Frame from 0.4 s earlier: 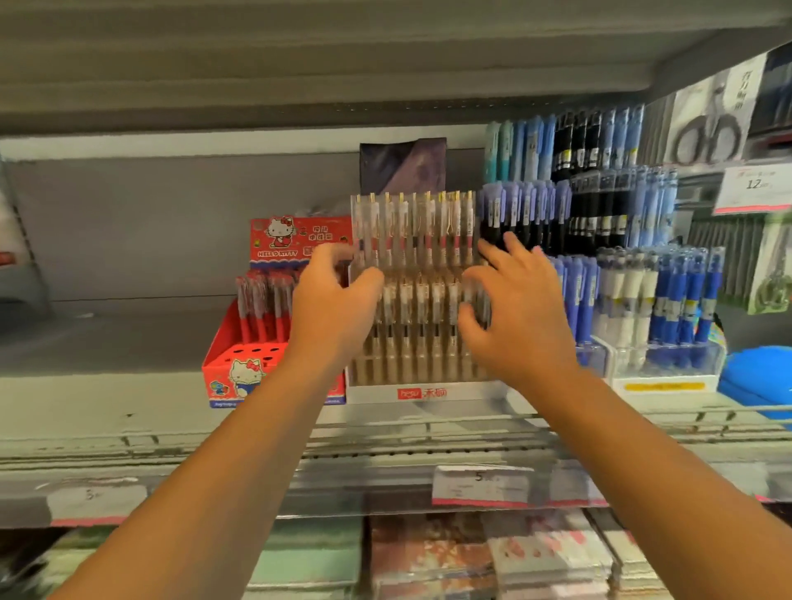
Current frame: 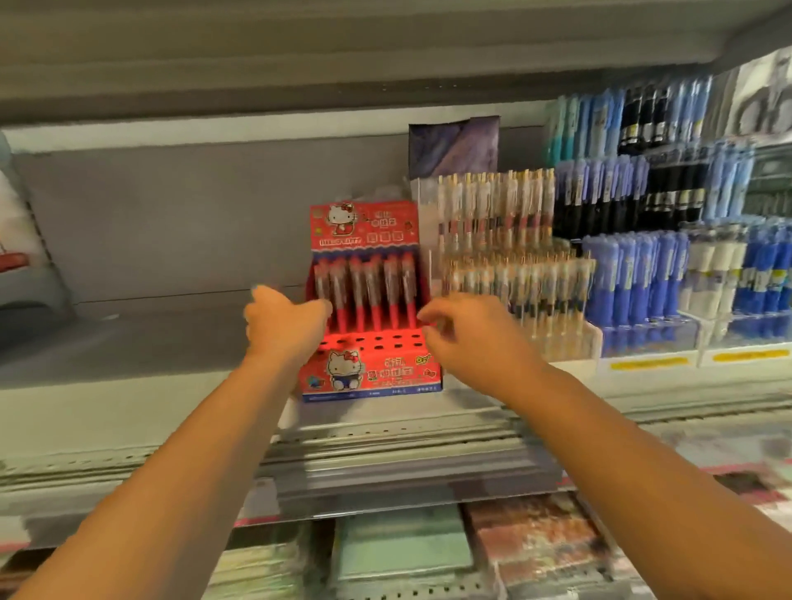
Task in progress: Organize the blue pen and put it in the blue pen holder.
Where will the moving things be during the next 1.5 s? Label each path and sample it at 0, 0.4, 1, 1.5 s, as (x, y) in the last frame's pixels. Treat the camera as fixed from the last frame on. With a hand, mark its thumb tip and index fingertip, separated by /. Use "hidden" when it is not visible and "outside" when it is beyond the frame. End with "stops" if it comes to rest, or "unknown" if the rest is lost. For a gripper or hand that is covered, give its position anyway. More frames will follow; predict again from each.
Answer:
left hand: (325, 308)/(286, 304) (321, 344)/(339, 348) (403, 242)/(393, 223) (486, 271)/(484, 270)
right hand: (427, 324)/(415, 319) (437, 340)/(431, 342) (574, 271)/(592, 226) (558, 297)/(546, 266)

